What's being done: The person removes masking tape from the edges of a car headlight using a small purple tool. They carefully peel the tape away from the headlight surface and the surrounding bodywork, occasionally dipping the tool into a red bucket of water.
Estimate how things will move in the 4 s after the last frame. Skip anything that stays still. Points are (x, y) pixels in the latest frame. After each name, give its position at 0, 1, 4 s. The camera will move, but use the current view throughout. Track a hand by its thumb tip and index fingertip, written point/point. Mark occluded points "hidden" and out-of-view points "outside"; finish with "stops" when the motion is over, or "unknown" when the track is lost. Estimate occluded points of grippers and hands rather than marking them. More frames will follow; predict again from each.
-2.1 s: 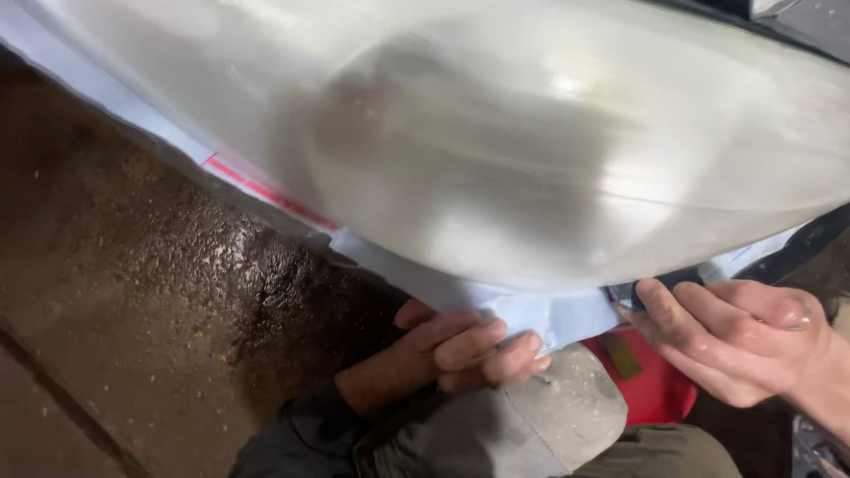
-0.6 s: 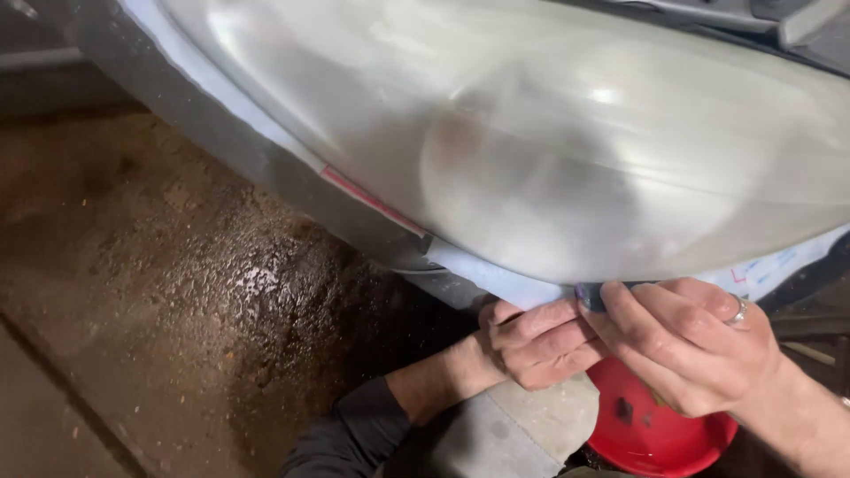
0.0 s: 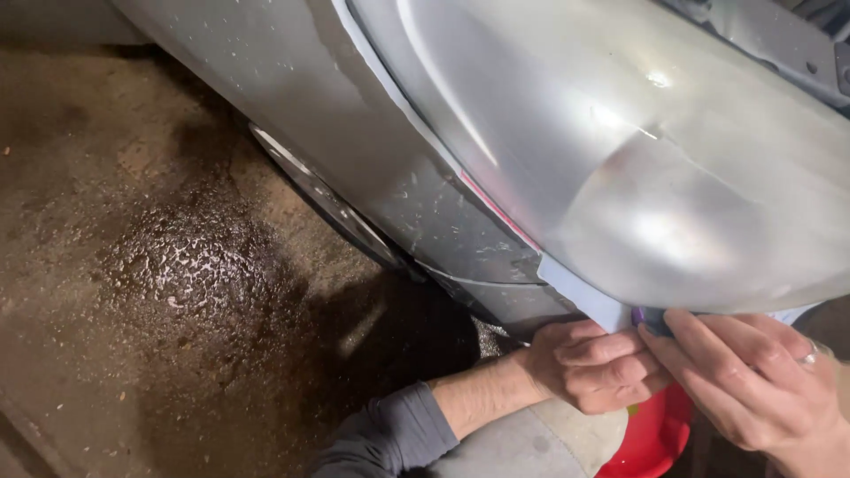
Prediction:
small purple tool wrapped in dark sandpaper: (656, 320) (676, 314) outside
left hand: (654, 366)/(677, 358) (646, 350)/(659, 353) (412, 392)/(421, 377)
right hand: (664, 358)/(638, 327) (684, 320)/(656, 321) outside

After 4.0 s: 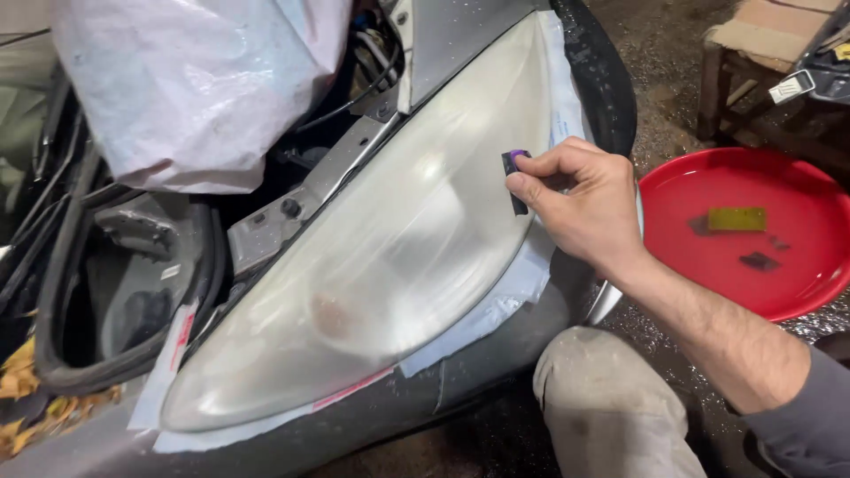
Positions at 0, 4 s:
small purple tool wrapped in dark sandpaper: (515, 179) outside
yellow-green sanding pad: (737, 219) (768, 157)
right hand: (510, 173)/(518, 164) (755, 158)/(776, 178)

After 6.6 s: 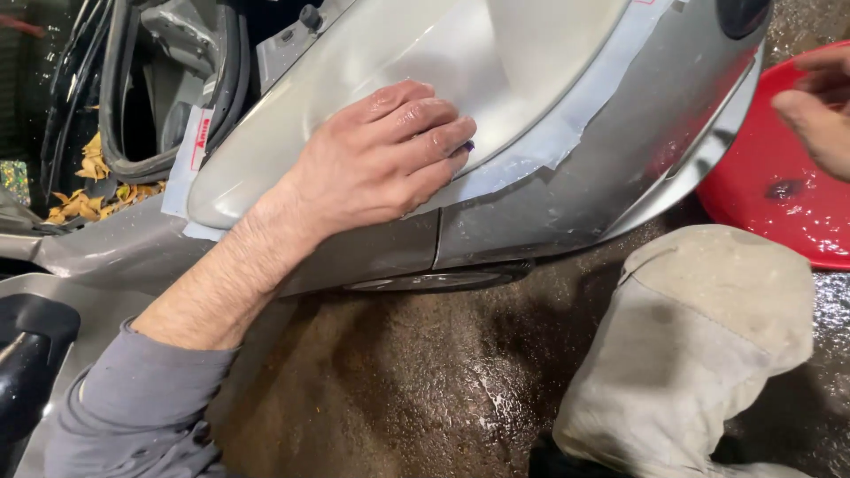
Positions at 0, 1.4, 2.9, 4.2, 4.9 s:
left hand: (468, 156)/(454, 153) (476, 165)/(459, 179) (514, 109)/(487, 114) (586, 86)/(564, 108) (448, 180)/(426, 190)
right hand: (778, 93)/(798, 62) (550, 163)/(547, 196) (549, 157)/(541, 177) (511, 169)/(526, 203) (546, 162)/(541, 182)

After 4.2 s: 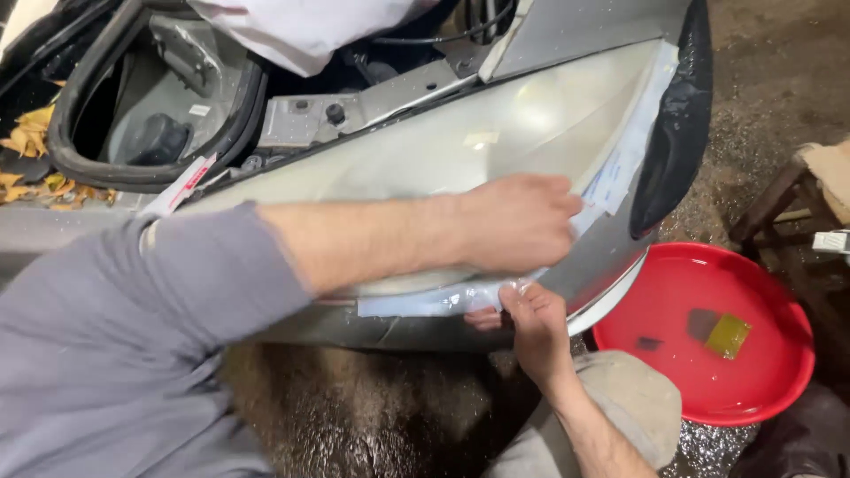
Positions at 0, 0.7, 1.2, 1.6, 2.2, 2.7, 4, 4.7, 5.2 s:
small purple tool wrapped in dark sandpaper: hidden hidden hidden (529, 165) (560, 145) (318, 217) (520, 75) (456, 95) (377, 112)
left hand: (557, 241)/(537, 250) (435, 284)/(412, 285) (422, 210)/(405, 223) (514, 149)/(520, 175) (559, 155)/(570, 147) (325, 230)/(324, 230) (509, 99)/(513, 96) (453, 91)/(450, 104) (371, 108)/(363, 110)
right hand: (484, 284)/(487, 314) (508, 281)/(499, 293) (506, 289)/(511, 302) (512, 276)/(516, 294) (502, 279)/(511, 305) (526, 279)/(524, 291) (514, 53)/(520, 48) (456, 105)/(456, 92) (373, 126)/(368, 121)

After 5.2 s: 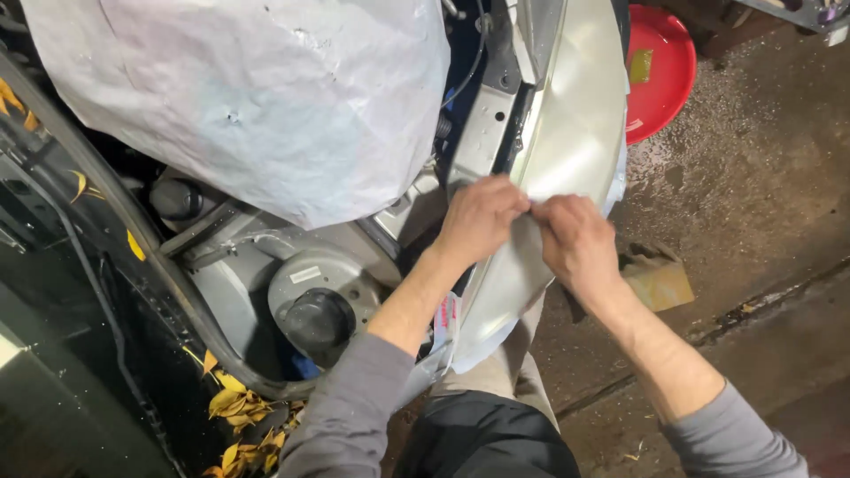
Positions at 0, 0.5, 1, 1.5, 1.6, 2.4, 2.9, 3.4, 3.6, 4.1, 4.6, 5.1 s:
small purple tool wrapped in dark sandpaper: (531, 207) (533, 186) (546, 169) (600, 162) (572, 245) (544, 263) (522, 250) (503, 269) (509, 261) (520, 314) (541, 274) (502, 324)
left hand: (522, 207)/(521, 213) (523, 183)/(525, 193) (535, 166)/(537, 172) (573, 178)/(571, 184) (550, 248)/(554, 254) (539, 256)/(531, 267) (516, 256)/(511, 257) (481, 259)/(495, 270) (496, 253)/(504, 264) (504, 295)/(506, 304) (518, 272)/(517, 285) (495, 305)/(491, 313)
right hand: (539, 217)/(532, 217) (545, 193)/(537, 198) (559, 177)/(558, 185) (593, 180)/(589, 183) (574, 256)/(565, 263) (539, 273)/(540, 282) (530, 250)/(531, 260) (523, 283)/(518, 289) (523, 278)/(519, 278) (524, 317)/(526, 327) (535, 293)/(535, 302) (503, 323)/(507, 343)

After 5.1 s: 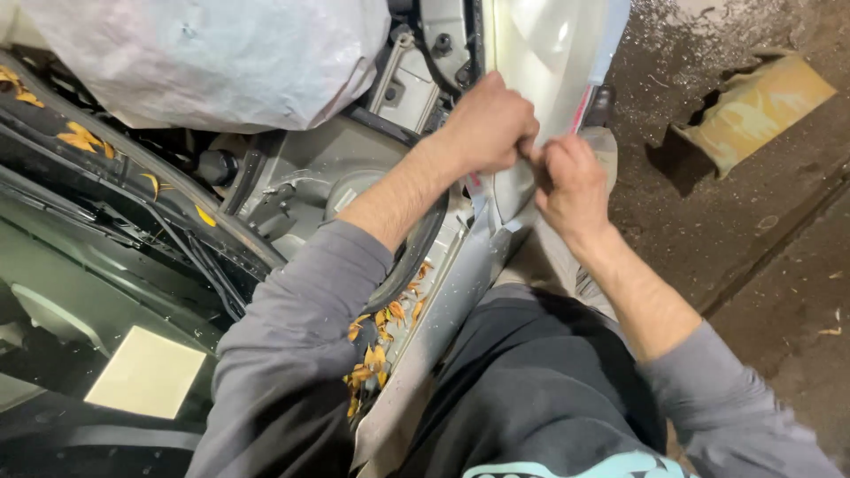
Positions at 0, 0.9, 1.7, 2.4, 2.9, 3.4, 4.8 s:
small purple tool wrapped in dark sandpaper: (535, 158) (511, 67) outside (509, 58) outside hidden outside
left hand: (521, 143)/(520, 153) (497, 68)/(502, 62) outside (492, 60)/(504, 62) outside unknown
right hand: (534, 154)/(548, 173) (539, 67)/(530, 69) unknown

